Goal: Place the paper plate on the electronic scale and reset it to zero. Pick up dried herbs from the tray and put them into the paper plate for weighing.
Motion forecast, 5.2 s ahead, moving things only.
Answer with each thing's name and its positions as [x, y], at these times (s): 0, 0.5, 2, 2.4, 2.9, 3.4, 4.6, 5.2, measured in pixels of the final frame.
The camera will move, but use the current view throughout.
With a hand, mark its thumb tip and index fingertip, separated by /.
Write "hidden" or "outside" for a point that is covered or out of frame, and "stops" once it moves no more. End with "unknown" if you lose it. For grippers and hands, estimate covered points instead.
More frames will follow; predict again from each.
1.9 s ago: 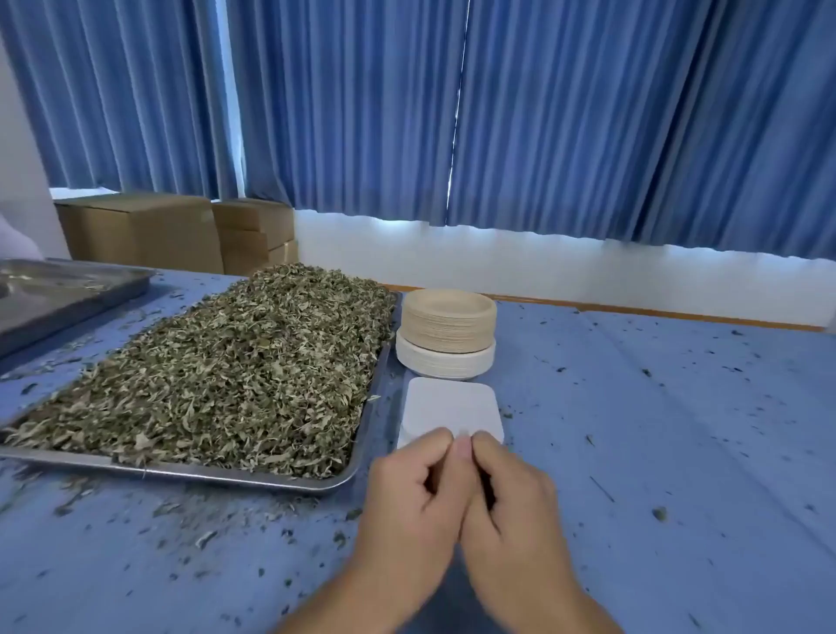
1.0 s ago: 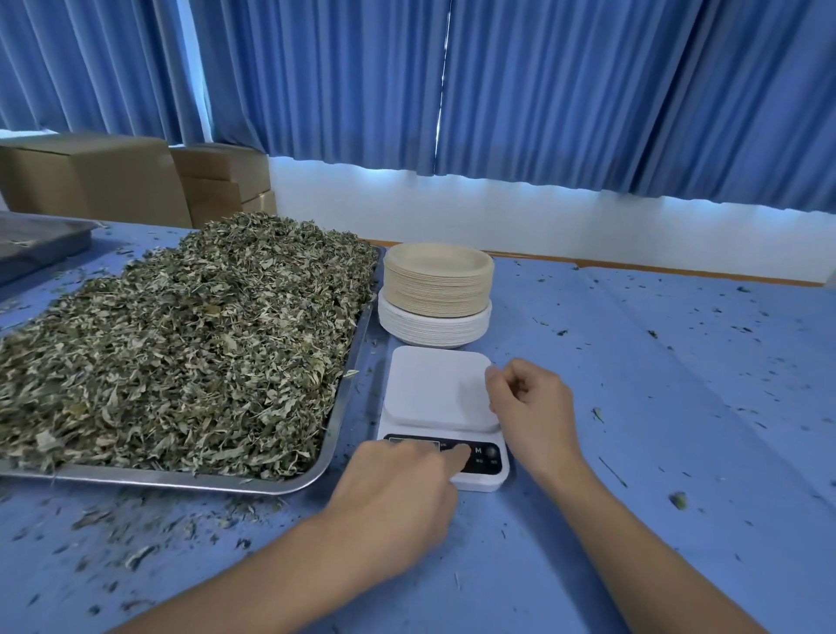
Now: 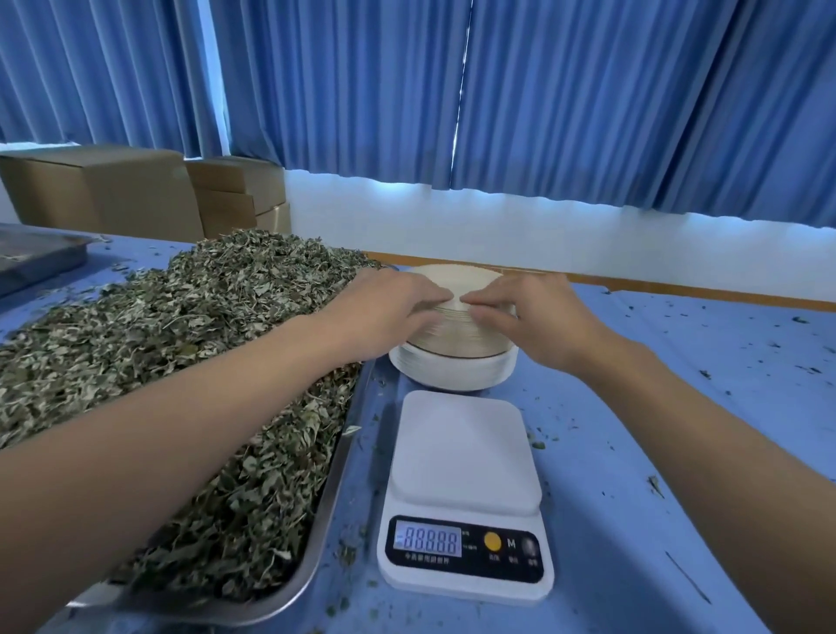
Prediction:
beige paper plate: [456, 281] [455, 283] [457, 433] [457, 450] [448, 451] stops
left hand: [439, 314]/[452, 295] [448, 306]/[454, 300] [421, 474]/[433, 480] [433, 500]/[445, 446] [318, 440]/[315, 404] [319, 431]/[329, 411] [449, 414]/[445, 399] [308, 427]/[321, 401]
right hand: [474, 307]/[460, 305] [470, 306]/[466, 314] [531, 420]/[491, 406] [572, 446]/[552, 439] [504, 550]/[537, 549] [534, 508]/[552, 558] [590, 418]/[577, 460] [584, 418]/[572, 460]

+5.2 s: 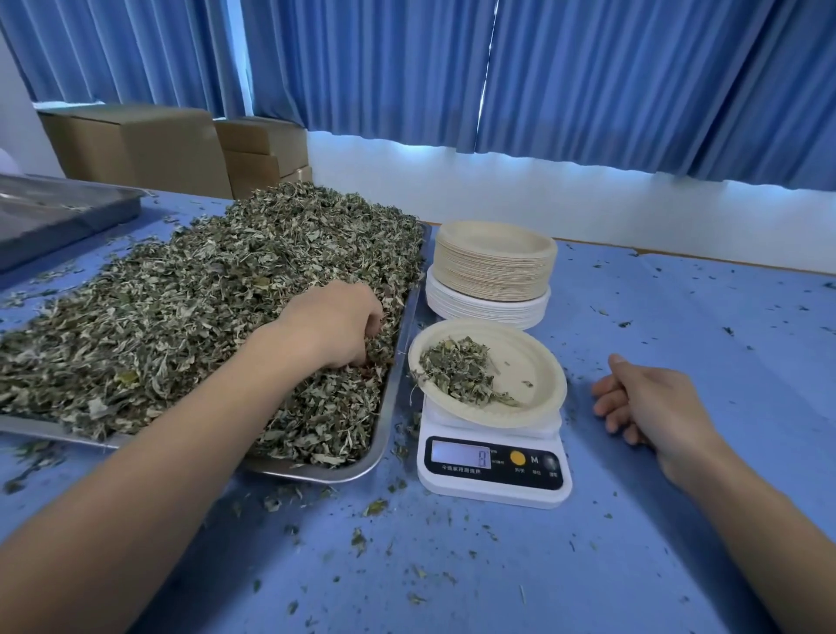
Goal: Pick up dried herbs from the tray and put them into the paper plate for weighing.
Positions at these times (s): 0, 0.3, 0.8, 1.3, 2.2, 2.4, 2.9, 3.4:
handful of dried herbs: hidden hidden [377, 299] [492, 312] [490, 360] [490, 360] [490, 360] hidden
left hand: [362, 354]/[372, 333] [361, 337]/[369, 322] [355, 301]/[365, 294] [483, 311]/[480, 296] [418, 313]/[409, 316] [385, 335]/[375, 327] [465, 323]/[456, 318] [494, 344]/[498, 342]
right hand: [610, 357]/[596, 394] [610, 357]/[595, 395] [607, 356]/[594, 394] [604, 359]/[592, 396] [600, 361]/[589, 398] [600, 361]/[590, 398] stops

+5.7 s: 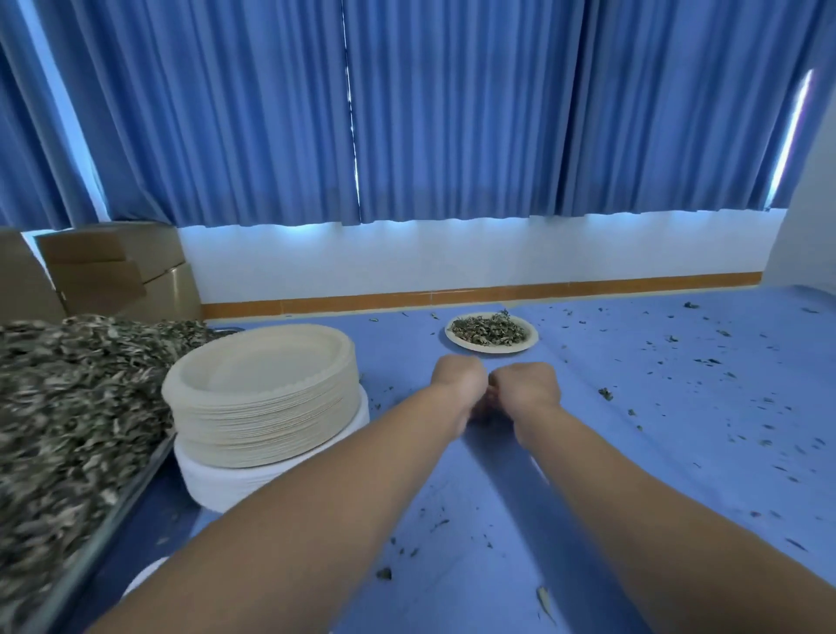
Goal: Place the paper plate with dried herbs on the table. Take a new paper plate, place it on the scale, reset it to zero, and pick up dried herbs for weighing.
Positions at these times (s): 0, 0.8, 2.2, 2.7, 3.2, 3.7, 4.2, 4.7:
beige paper plate: [261, 365] [250, 361] [249, 541] outside stops
handful of dried herbs: hidden hidden hidden hidden hidden hidden [11, 513] [154, 535]
left hand: [473, 383]/[486, 381] [158, 380]/[163, 414] outside outside/[45, 534] outside/[33, 579] outside/[17, 564] outside [90, 572]/[89, 528]
right hand: [498, 387]/[499, 385] [240, 394]/[256, 410] [307, 384]/[303, 399] [412, 496]/[418, 559] [413, 506]/[411, 563] [407, 521]/[406, 572] stops

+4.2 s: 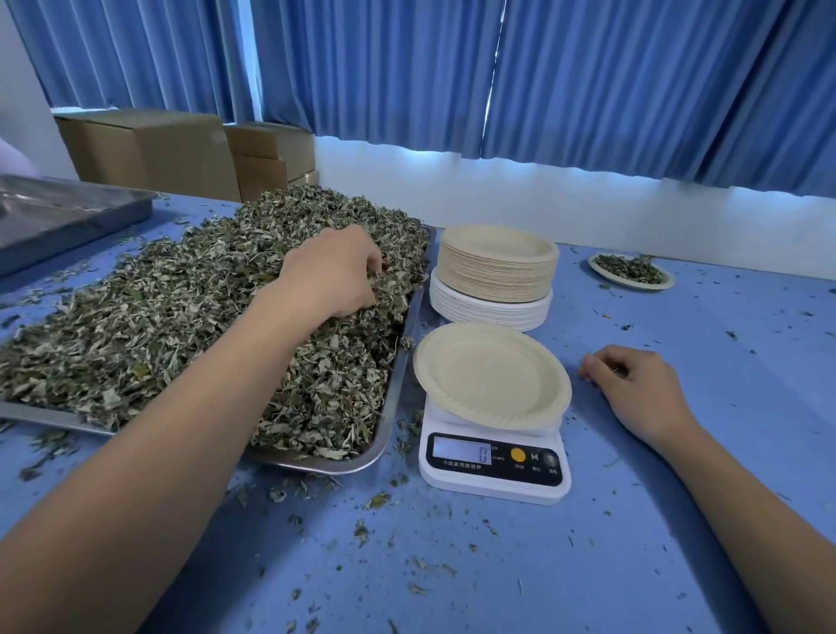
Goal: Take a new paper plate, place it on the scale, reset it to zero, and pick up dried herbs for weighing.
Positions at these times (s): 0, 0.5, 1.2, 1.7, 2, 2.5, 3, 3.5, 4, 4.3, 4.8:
handful of dried herbs: [375, 290] [466, 313] [501, 378] [501, 378] [501, 378] [501, 378] [501, 378] [501, 378] hidden hidden hidden
handful of dried herbs: hidden hidden hidden hidden hidden [381, 304] [427, 273] [461, 343] [461, 343] [461, 343] hidden
left hand: [364, 294]/[379, 265] [470, 309]/[470, 289] [389, 341]/[396, 315] [391, 337]/[404, 320] [369, 365]/[375, 343] [379, 310]/[388, 301] [430, 263]/[433, 254] [392, 302]/[399, 302] [360, 341]/[383, 345] [397, 305]/[406, 310] [450, 354]/[447, 329]
right hand: [587, 356]/[584, 380] [587, 355]/[583, 381] [588, 355]/[584, 382] [586, 356]/[583, 381] [585, 356]/[584, 382] [585, 356]/[583, 382] [585, 357]/[583, 381] [585, 356]/[582, 381] [586, 356]/[582, 381] [586, 355]/[583, 379] [554, 360]/[555, 361]

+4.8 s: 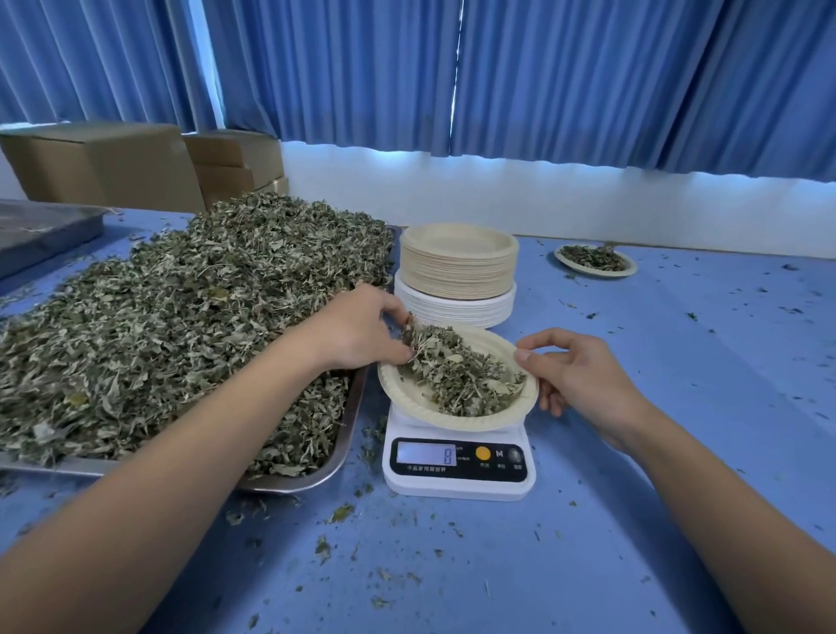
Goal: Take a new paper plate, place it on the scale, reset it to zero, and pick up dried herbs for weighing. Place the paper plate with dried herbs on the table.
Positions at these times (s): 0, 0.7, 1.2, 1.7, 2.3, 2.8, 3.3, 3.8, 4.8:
beige paper plate: [458, 376] [572, 334] [633, 314] [634, 299] [644, 296] stops
beige paper plate: [458, 242] [458, 242] [458, 242] [458, 242] [458, 242] [462, 234] [458, 235] [461, 234] [477, 348]
left hand: [413, 356]/[410, 330] [553, 297]/[526, 318] [651, 339]/[594, 276] [641, 323]/[593, 274] [587, 259]/[594, 242] [465, 259]/[456, 260] [447, 254]/[449, 255] [451, 241]/[443, 251] [431, 379]/[459, 378]
right hand: [517, 355]/[519, 355] [620, 339]/[615, 337] [673, 314]/[666, 314] [681, 303]/[683, 304] [596, 238]/[587, 247] [473, 245]/[464, 255] [471, 250]/[477, 262] [476, 238]/[479, 250] [526, 339]/[518, 331]

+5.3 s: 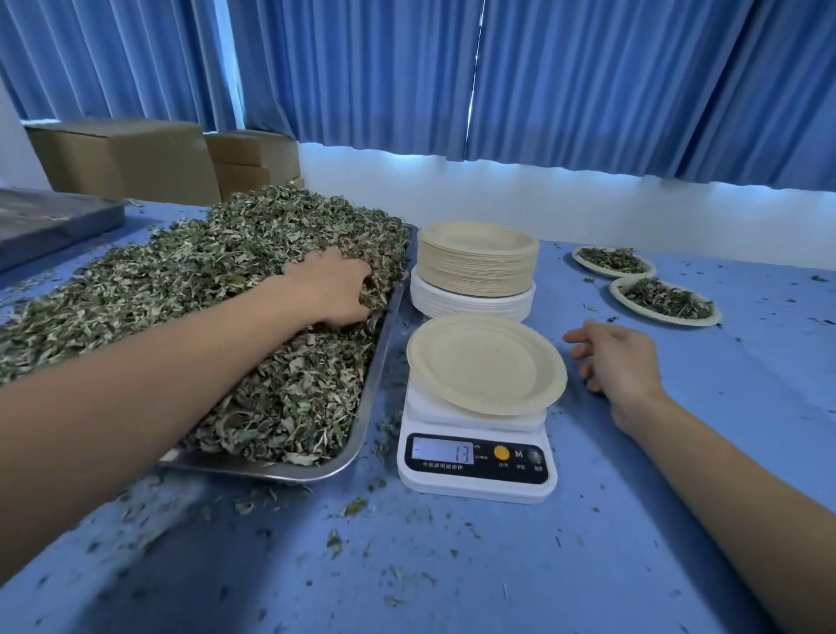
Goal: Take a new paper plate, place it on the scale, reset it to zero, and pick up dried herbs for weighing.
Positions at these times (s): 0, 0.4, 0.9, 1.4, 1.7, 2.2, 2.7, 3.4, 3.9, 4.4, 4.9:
handful of dried herbs: hidden hidden [361, 301] [371, 276] [395, 278] [465, 356] [467, 353] [467, 353] [469, 364] [479, 366] [481, 335]
left hand: [368, 309]/[363, 276] [347, 307]/[358, 287] [332, 283]/[358, 257] [340, 258]/[371, 229] [383, 270]/[397, 255] [493, 341]/[489, 308] [374, 302]/[370, 275] [379, 295]/[386, 290] [495, 362]/[497, 330] [505, 360]/[507, 343] [494, 314]/[492, 299]
right hand: [590, 322]/[567, 341] [566, 327]/[547, 355] [560, 350]/[551, 350] [537, 353]/[535, 326] [538, 348]/[539, 321] [537, 346]/[540, 322] [537, 344]/[540, 323] [554, 336]/[547, 330] [562, 337]/[553, 340] stops

